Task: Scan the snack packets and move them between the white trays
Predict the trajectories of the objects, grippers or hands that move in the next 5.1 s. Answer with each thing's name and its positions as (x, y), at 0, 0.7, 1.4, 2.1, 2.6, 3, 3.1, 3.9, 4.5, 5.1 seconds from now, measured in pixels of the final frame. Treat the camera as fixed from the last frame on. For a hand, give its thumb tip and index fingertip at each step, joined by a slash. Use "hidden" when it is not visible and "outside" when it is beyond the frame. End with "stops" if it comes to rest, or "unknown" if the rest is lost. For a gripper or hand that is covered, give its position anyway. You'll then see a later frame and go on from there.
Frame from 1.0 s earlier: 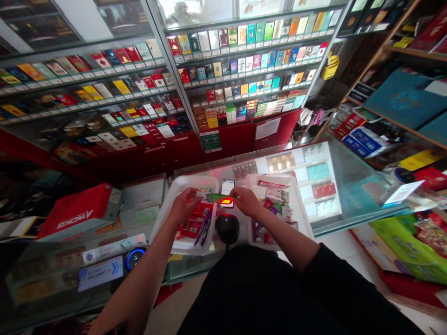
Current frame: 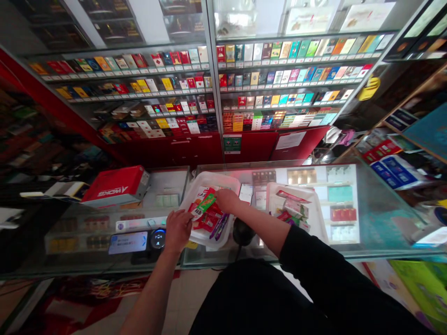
long green snack packet: (204, 206) (195, 205) stops
dark red snack pouch: (292, 196) (292, 196) (292, 196) (292, 196) (296, 194) (297, 194) (297, 194) (292, 188) (271, 190) (254, 198)
left hand: (190, 221)/(194, 217) (196, 228)/(200, 225) (219, 226)/(220, 222) (274, 204)/(274, 205) (287, 191)/(288, 193) (290, 192)/(289, 194) (291, 192)/(288, 194) (285, 188)/(287, 188) (260, 194)/(262, 181) (244, 199)/(247, 188)
right hand: (217, 200)/(217, 201) (229, 202)/(229, 201) (286, 210)/(284, 209) (312, 208)/(310, 206) (313, 202)/(311, 198) (312, 199)/(308, 199) (312, 195)/(308, 196) (300, 196)/(299, 189) (281, 200)/(279, 188) (266, 206)/(261, 197)

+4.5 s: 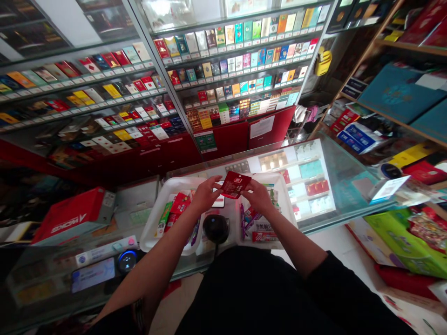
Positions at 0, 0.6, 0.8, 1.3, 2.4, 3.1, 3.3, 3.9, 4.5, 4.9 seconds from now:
dark red snack pouch: (235, 184) (221, 195) (220, 197) (218, 194) (222, 196) (213, 197) (199, 197) (163, 208) (162, 210) (171, 205)
left hand: (221, 191)/(222, 177) (208, 200)/(210, 187) (206, 201)/(208, 189) (203, 201)/(204, 189) (207, 203)/(209, 193) (197, 203)/(198, 196) (181, 207)/(182, 198) (147, 224)/(151, 222) (164, 225)/(167, 221) (183, 211)/(185, 210)
right hand: (242, 193)/(239, 181) (230, 201)/(225, 193) (229, 203)/(223, 195) (225, 201)/(221, 195) (232, 197)/(231, 190) (226, 194)/(226, 192) (215, 192)/(212, 191) (179, 195)/(178, 198) (187, 198)/(185, 200) (205, 196)/(202, 195)

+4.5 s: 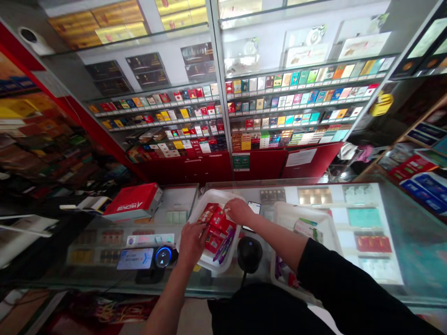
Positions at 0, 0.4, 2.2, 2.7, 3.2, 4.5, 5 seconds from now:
white and green snack pack: (307, 230) (307, 230) (307, 227) (302, 217) (281, 214) (264, 219) (265, 219)
left hand: (206, 231)/(208, 228) (228, 222)/(229, 223) (296, 227)/(300, 217) (293, 206)/(290, 202) (268, 207)/(268, 205) (249, 216)/(254, 217) (251, 217)/(255, 218)
right hand: (228, 211)/(226, 212) (246, 213)/(243, 212) (312, 237)/(319, 229) (310, 232)/(317, 217) (290, 232)/(297, 214) unknown

